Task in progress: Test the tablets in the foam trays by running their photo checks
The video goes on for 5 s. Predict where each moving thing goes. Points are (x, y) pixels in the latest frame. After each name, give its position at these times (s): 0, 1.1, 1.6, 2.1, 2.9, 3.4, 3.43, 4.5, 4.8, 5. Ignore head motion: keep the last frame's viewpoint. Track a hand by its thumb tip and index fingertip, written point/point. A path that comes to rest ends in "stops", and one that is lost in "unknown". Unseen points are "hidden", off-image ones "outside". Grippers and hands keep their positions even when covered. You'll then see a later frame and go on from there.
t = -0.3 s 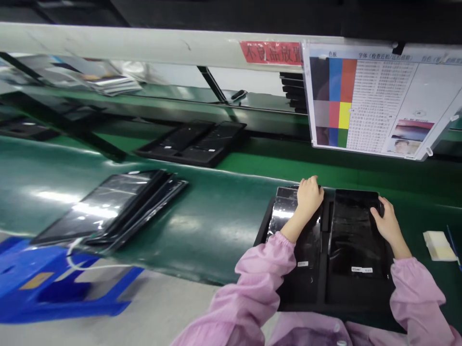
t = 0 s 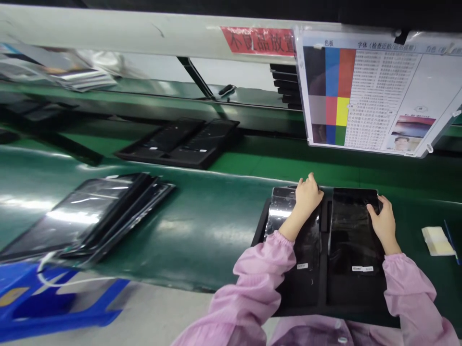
left hand: (316, 191)/(313, 175) (283, 198)/(272, 184) unknown
right hand: (370, 204)/(377, 197) (373, 209)/(380, 199) (364, 220)/(380, 196) (370, 233)/(383, 209) (376, 237)/(384, 215) (371, 253)/(381, 219) (372, 253)/(381, 219) (375, 258)/(380, 220) stops

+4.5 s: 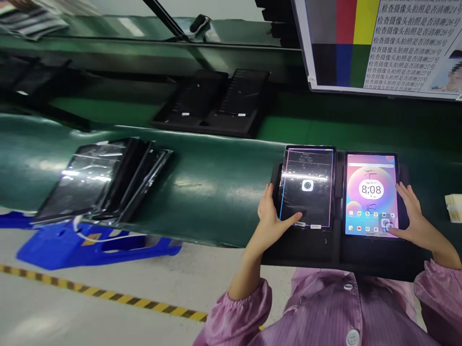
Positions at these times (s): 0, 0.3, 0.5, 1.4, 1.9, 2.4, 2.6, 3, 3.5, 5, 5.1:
left hand: (299, 212)/(271, 183) (300, 213)/(273, 183) (300, 216)/(275, 183) (285, 217)/(273, 183) (285, 220)/(273, 185) (319, 217)/(292, 185) (308, 214)/(278, 184) (294, 219)/(268, 188) (294, 225)/(271, 189) (294, 225)/(274, 191) (294, 225)/(275, 191)
right hand: (387, 223)/(396, 186) (388, 222)/(396, 186) (387, 223)/(395, 186) (370, 228)/(387, 191) (390, 226)/(409, 193) (391, 226)/(408, 192) (390, 225)/(409, 192) (389, 225)/(408, 192) (390, 228)/(409, 195) (383, 234)/(374, 228) (380, 237)/(371, 231)

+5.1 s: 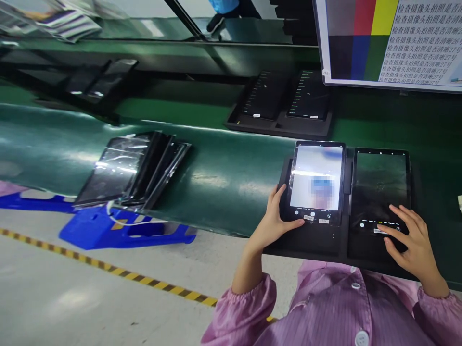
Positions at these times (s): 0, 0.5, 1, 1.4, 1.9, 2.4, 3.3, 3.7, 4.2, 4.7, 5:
left hand: (302, 218)/(284, 185) (301, 219)/(286, 186) (299, 197)/(292, 189) (295, 194)/(291, 189) (292, 191)/(292, 190) (284, 165)/(285, 159) (303, 154)/(299, 149) (299, 157)/(300, 150) (300, 156)/(299, 150) (297, 154)/(300, 150) (296, 155)/(300, 150)
right hand: (388, 234)/(379, 228) (380, 238)/(370, 233) (379, 224)/(373, 213) (378, 226)/(372, 215) (368, 218)/(363, 202) (372, 199)/(368, 183) (383, 173)/(378, 167) (370, 174)/(366, 169) (383, 174)/(378, 166) (370, 180)/(364, 172) (355, 190)/(350, 182)

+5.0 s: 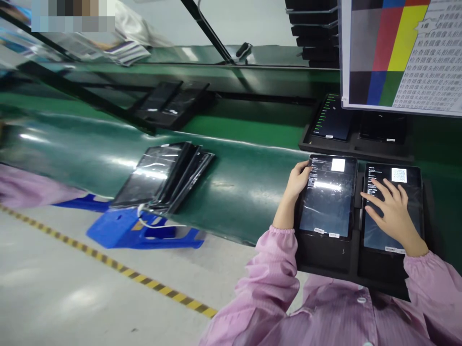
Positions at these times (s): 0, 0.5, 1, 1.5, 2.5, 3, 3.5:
black foam tray: (357, 223) (357, 223) (357, 223) (357, 223) (358, 218) (317, 202) (363, 215)
tablet with two stickers: (328, 196) (328, 196) (328, 196) (328, 196) (319, 204) (315, 207) (329, 217)
left hand: (310, 167)/(313, 162) (317, 167)/(313, 161) (315, 190)/(310, 163) (306, 163)/(313, 164) unknown
right hand: (367, 204)/(361, 196) (393, 194)/(390, 193) (390, 197)/(397, 181) (414, 185)/(423, 175) (417, 177)/(420, 172) unknown

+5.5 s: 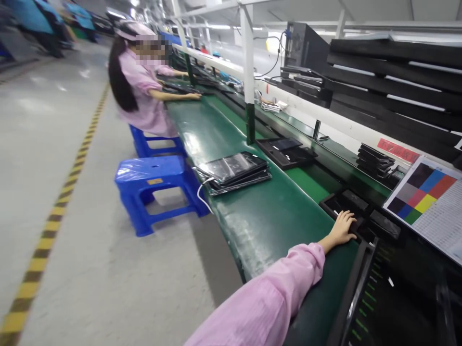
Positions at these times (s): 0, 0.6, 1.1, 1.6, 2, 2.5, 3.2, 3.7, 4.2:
black foam tray: (361, 217) (375, 232) stops
black foam tray: hidden (356, 300) (359, 325) (360, 344) stops
tablet with two stickers: (348, 205) (356, 217) stops
black tablet in film: (383, 225) (396, 242) stops
black tablet in film: hidden (404, 310) (401, 345) outside outside (405, 345) (403, 342) (405, 338) (405, 338)
left hand: (361, 234)/(360, 224) (315, 249)/(318, 239) (317, 281)/(320, 242) (318, 267)/(315, 249) (310, 289)/(309, 257) (304, 306)/(313, 260) (312, 287)/(316, 262) (306, 320)/(314, 259) (316, 271)/(312, 253)

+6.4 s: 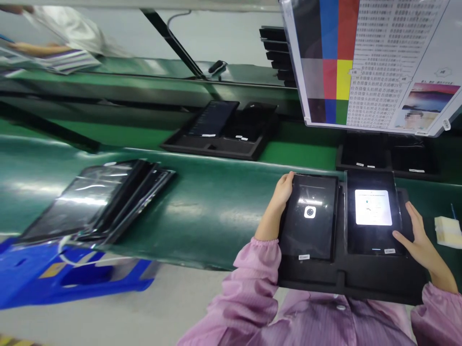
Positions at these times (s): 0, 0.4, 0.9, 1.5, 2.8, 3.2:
black tablet in film: (373, 212) (373, 212) (373, 212) (373, 212) hidden (388, 167)
left hand: (294, 169)/(297, 175) (299, 198)/(289, 184) (303, 210)/(290, 190) (304, 211)/(290, 190) (346, 249)/(327, 208) (358, 256)/(301, 198)
right hand: (394, 228)/(405, 204) (386, 212)/(397, 196) (376, 204)/(394, 188) (397, 195)/(401, 188) unknown

